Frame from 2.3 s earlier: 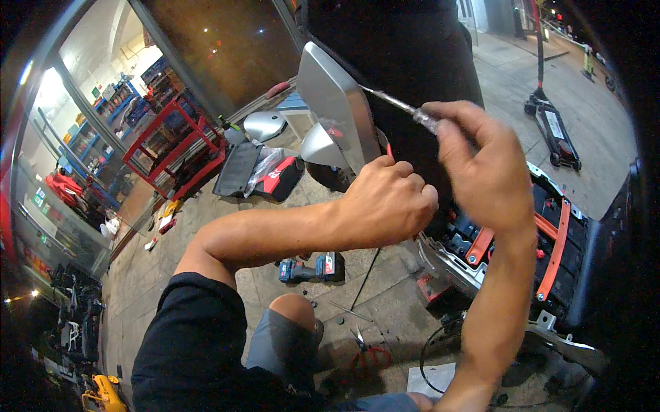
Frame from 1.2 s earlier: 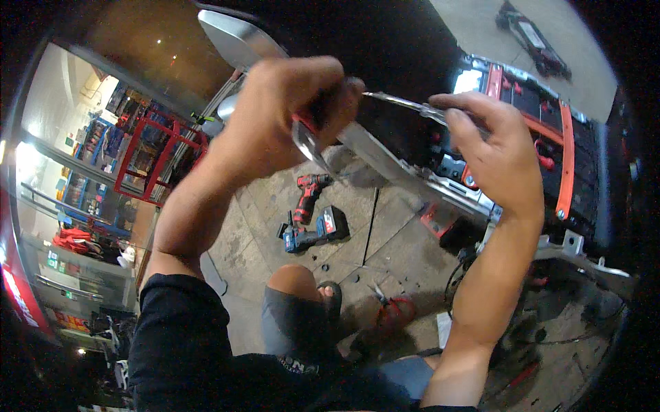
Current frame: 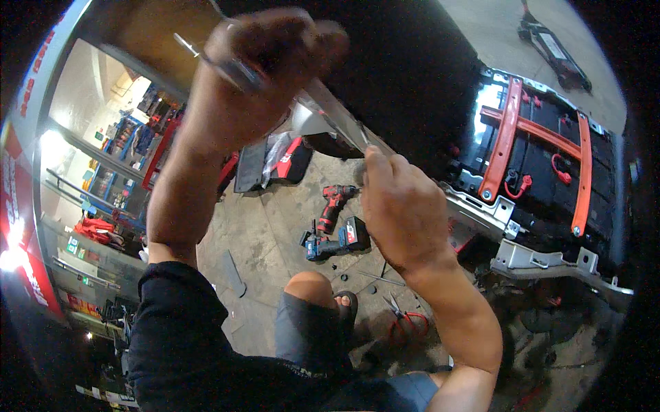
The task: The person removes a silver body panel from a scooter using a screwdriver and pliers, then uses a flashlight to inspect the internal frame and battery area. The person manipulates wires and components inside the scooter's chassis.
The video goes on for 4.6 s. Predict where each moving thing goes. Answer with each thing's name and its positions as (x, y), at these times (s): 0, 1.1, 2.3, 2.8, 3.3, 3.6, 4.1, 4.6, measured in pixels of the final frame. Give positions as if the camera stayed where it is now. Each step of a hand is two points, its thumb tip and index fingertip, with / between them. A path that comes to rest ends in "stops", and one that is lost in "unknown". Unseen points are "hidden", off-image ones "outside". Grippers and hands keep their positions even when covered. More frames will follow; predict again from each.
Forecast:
clear-handled screwdriver: (366, 142) (376, 145) (387, 150) (307, 8) (292, 3) (251, 25) (244, 27) (262, 25)
red metal pry tool: (229, 68) (158, 27) (199, 134) (282, 124) (297, 99) (325, 121) (153, 108) (247, 63)
left hand: (331, 38)/(312, 68) outside/(223, 26) (252, 59)/(253, 70) (311, 68)/(283, 83) (321, 67)/(291, 77) (334, 94)/(326, 91) (151, 77)/(182, 87) (253, 49)/(253, 17)
right hand: (371, 179)/(373, 152) (380, 172)/(381, 148) (397, 171)/(394, 147) outside outside (256, 22)/(260, 13) (249, 27)/(252, 16) (264, 25)/(264, 13)

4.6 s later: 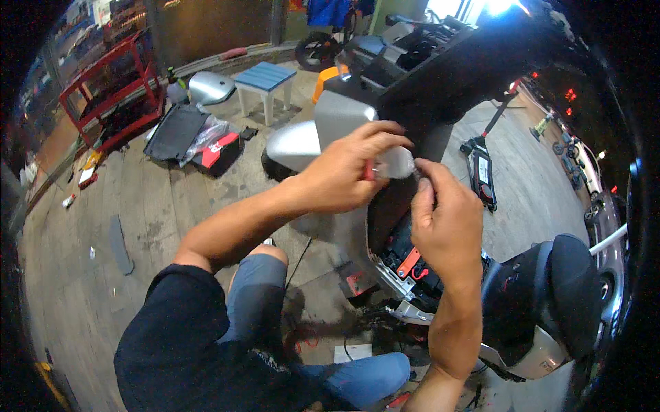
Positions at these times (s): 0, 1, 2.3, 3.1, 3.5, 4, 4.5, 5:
clear-handled screwdriver: (418, 175) hidden (379, 197) (430, 174) (454, 243) (334, 234) (346, 220) (392, 284)
red metal pry tool: (375, 168) (411, 139) (297, 81) (337, 65) (350, 183) (339, 167) (360, 106) (373, 149)
left hand: (394, 173)/(408, 144) (428, 156)/(399, 166) (300, 40)/(323, 88) (363, 35)/(357, 81) (353, 172)/(397, 159) (341, 150)/(388, 149) (345, 113)/(379, 120) (389, 164)/(387, 153)
right hand: (423, 185)/(423, 166) (255, 309)/(239, 299) (377, 199)/(389, 172) (441, 189)/(440, 170) (457, 237)/(454, 227) (336, 238)/(361, 221) (346, 227)/(366, 213) (409, 274)/(402, 272)

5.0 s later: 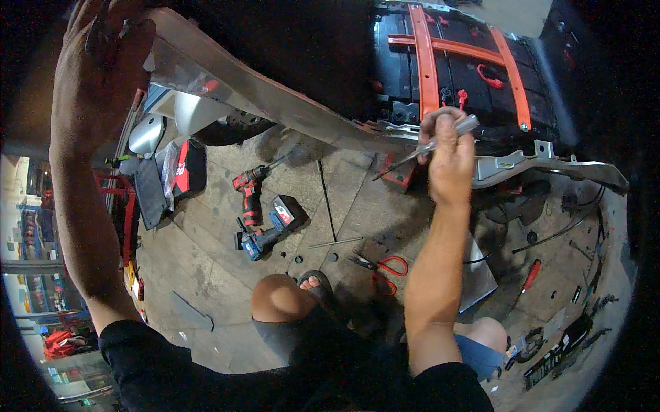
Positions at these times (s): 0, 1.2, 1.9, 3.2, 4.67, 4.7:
clear-handled screwdriver: (428, 146) (432, 121) (456, 183) (447, 100) (431, 203) (426, 209)
red metal pry tool: (108, 36) (173, 174) (424, 122) (391, 86) (386, 153) (385, 158)
silver scooter body panel: (237, 88) (237, 88) (201, 70) (214, 78) stops
left hand: (160, 11)/(146, 9) (143, 162)/(145, 106) (272, 130)/(288, 86) (296, 129)/(312, 106) (305, 119)/(313, 102) (305, 119)/(313, 102)
right hand: (439, 116)/(429, 119) (442, 99)/(438, 91) (472, 162)/(466, 138) (412, 72)/(392, 63) (408, 170)/(398, 149) (403, 177)/(394, 155)

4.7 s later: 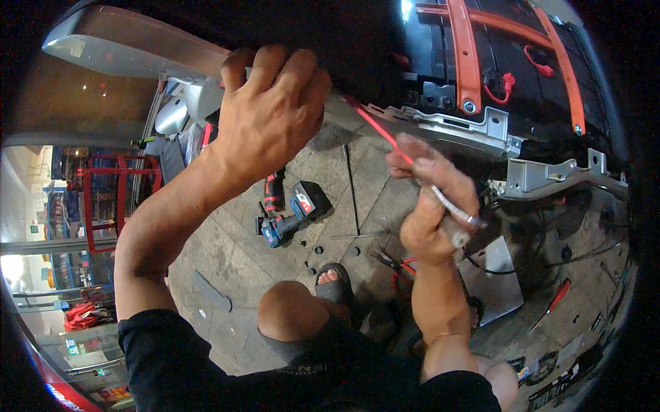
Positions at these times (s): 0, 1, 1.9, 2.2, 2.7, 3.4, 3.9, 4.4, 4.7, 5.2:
clear-handled screwdriver: (454, 233) (435, 215) (409, 181) (533, 204) hidden hidden hidden hidden hidden hidden
red metal pry tool: (406, 158) (392, 206) (379, 196) (465, 185) hidden hidden hidden hidden hidden hidden
silver scooter body panel: (206, 64) (207, 63) (216, 74) (165, 40) (144, 54) (156, 40) (161, 61) (158, 80) stops
left hand: (311, 102)/(319, 82) (314, 112)/(318, 92) (197, 81)/(212, 42) (225, 93)/(233, 45) (145, 72)/(91, 13) (142, 11)/(95, 16) (153, 3)/(99, 13) outside/(101, 10) outside/(98, 12) outside/(104, 5)
right hand: (428, 186)/(419, 155) (400, 196)/(389, 196) (379, 176)/(376, 177) (537, 171)/(524, 152) unknown

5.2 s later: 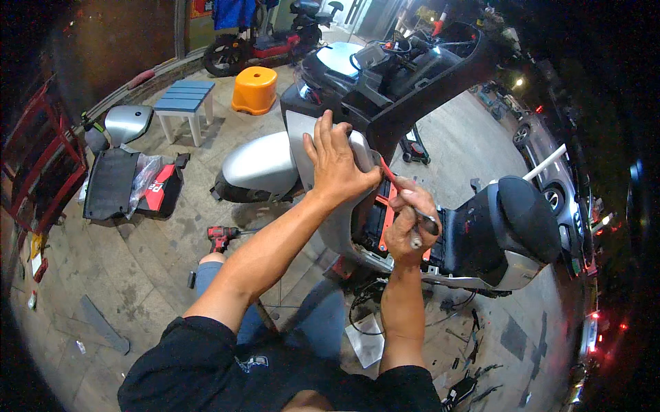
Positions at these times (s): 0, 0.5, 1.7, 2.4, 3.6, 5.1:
clear-handled screwdriver: (414, 235) (438, 187) (438, 223) (478, 243) (427, 145) (415, 147)
red metal pry tool: (398, 185) (426, 162) (417, 187) (425, 198) (425, 196) (425, 191)
silver scooter body panel: (335, 196) (334, 197) (332, 199) (335, 180) stops
left hand: (375, 167)/(345, 124) (381, 163)/(346, 121) (377, 172)/(342, 125) (422, 206)/(422, 190) (423, 205)/(425, 190) (432, 200)/(434, 190)
right hand: (410, 201)/(403, 192) (460, 163)/(452, 152) (441, 203)/(435, 187) (498, 251)/(485, 207) (436, 156)/(442, 146) (418, 158)/(415, 146)

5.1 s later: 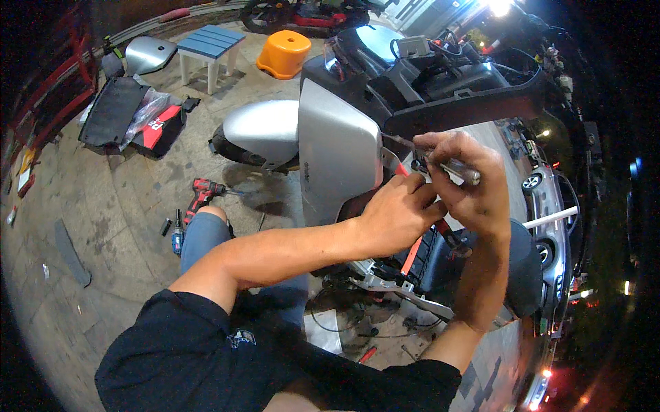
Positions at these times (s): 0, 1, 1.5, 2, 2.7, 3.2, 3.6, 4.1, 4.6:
clear-handled screwdriver: (435, 158) (443, 129) (440, 144) (438, 141) (439, 144) (431, 149) stops
red metal pry tool: (428, 208) (410, 224) (363, 171) (365, 50) (359, 52) (379, 50) (376, 50) stops
left hand: (433, 220)/(438, 210) (403, 259)/(418, 248) (382, 175)/(388, 161) (389, 68)/(388, 65) (377, 53)/(377, 49) (400, 57)/(396, 54) (399, 64)/(395, 63) (389, 48)/(386, 53) (390, 53)/(385, 60)
right hand: (434, 170)/(435, 156) (452, 134)/(457, 121) (436, 151)/(438, 135) (436, 148)/(435, 129) (440, 153)/(442, 137) (432, 162)/(432, 147) (433, 156)/(433, 144) (435, 157)/(432, 142) (429, 156)/(427, 144)

